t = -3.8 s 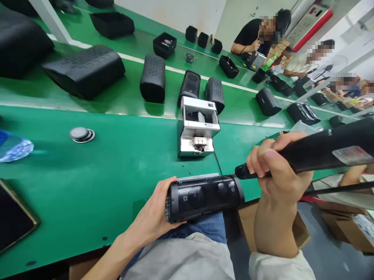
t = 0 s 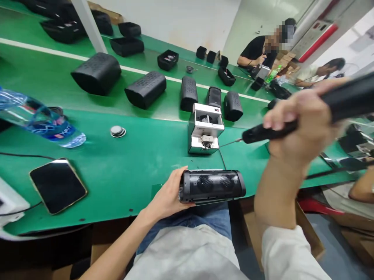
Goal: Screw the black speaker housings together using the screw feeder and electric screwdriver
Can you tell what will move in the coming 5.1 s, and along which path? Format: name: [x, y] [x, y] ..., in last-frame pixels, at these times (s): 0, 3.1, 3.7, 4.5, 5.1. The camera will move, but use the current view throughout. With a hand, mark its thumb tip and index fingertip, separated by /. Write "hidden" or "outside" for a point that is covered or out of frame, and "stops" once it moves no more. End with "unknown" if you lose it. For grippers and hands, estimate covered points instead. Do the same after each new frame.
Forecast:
black electric screwdriver: [318, 111] [217, 229] [268, 215] [276, 92] [313, 239]
black speaker housing: [212, 187] [204, 189] [210, 188] stops
right hand: [298, 89]/[318, 92] [178, 214]/[194, 217] [232, 206]/[247, 192] [241, 83]/[247, 99] [335, 241]/[362, 223]

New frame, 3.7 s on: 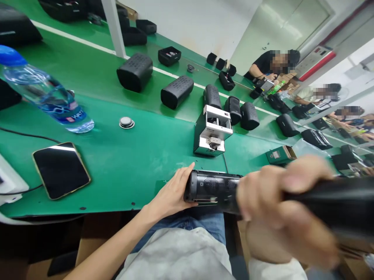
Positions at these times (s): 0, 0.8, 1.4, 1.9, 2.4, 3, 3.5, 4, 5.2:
black electric screwdriver: [316, 204] [300, 102] [339, 236] [302, 222] [308, 209] [299, 98] [313, 125] [365, 239] [332, 205]
black speaker housing: [215, 189] [215, 188] [216, 188] [217, 188] [215, 188] [215, 188] [217, 188] [215, 187] [204, 188]
left hand: [194, 201]/[194, 162] [193, 201]/[193, 162] [196, 203]/[193, 161] [195, 202]/[193, 161] [195, 201]/[194, 162] [194, 201]/[193, 161] [195, 200]/[193, 161] [197, 199]/[192, 160] [191, 192]/[190, 161]
right hand: [275, 196]/[289, 184] [271, 90]/[268, 106] [364, 236]/outside [261, 222]/[280, 211] [260, 213]/[272, 205] [270, 85]/[271, 101] [263, 148]/[273, 125] outside [280, 206]/[286, 197]

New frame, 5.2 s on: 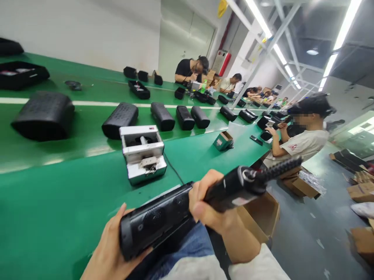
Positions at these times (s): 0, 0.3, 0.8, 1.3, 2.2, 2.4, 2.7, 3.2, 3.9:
black electric screwdriver: [231, 189] [214, 153] [165, 104] [247, 174] [249, 186] [250, 186] [254, 184] [245, 169] [218, 177]
black speaker housing: [159, 221] [170, 214] [171, 213] [167, 215] [165, 219] [164, 222] [163, 217] [9, 234] [9, 120]
left hand: [145, 237]/[125, 203] [149, 243]/[126, 203] [150, 245]/[126, 204] [151, 243]/[123, 203] [144, 245]/[136, 210] [143, 246]/[133, 212] [143, 243]/[134, 208] outside [31, 129]/outside
right hand: [190, 222]/[202, 201] [191, 146]/[207, 136] [130, 107]/[149, 117] [235, 151]/[259, 146] [228, 187]/[236, 190] [230, 185]/[238, 188] [227, 185]/[232, 185] [249, 154]/[246, 158] [219, 169]/[215, 171]

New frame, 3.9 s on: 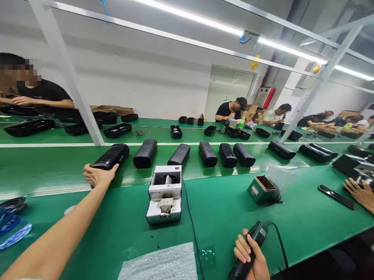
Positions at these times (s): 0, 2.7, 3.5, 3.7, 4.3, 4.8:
black electric screwdriver: [248, 250] [247, 260] [256, 257] outside outside [165, 175]
black speaker housing: [110, 159] [130, 164] stops
black speaker housing: [179, 156] [194, 158] [205, 156] [189, 223] [165, 277] outside
left hand: [117, 164]/[89, 163] [196, 143]/[191, 141] [199, 159]/[200, 158] [165, 248]/[179, 193] outside/[152, 266] outside/[136, 249]
right hand: [248, 235]/[245, 236] [249, 236]/[245, 236] [258, 242]/[255, 247] outside/[277, 272] unknown

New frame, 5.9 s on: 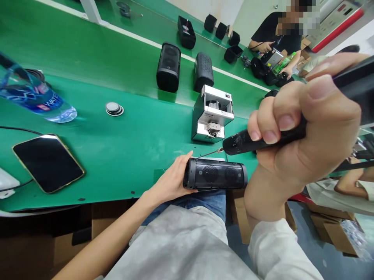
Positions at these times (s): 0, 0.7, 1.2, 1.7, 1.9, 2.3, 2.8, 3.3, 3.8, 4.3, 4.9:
black electric screwdriver: [307, 117] [231, 132] [265, 104] [348, 88] [329, 75] [313, 76] [291, 91] [295, 132] [277, 135] [269, 132] [253, 135]
left hand: [196, 189]/[194, 151] [200, 196]/[197, 158] unknown
right hand: [300, 75]/[334, 81] [206, 128]/[225, 123] [199, 124]/[214, 127] [310, 62]/[318, 81] [289, 60]/[279, 83] [276, 62]/[279, 78] [264, 75]/[267, 85] [287, 102]/[316, 97] [234, 135]/[249, 132] [233, 139]/[252, 131] [222, 137]/[242, 137]

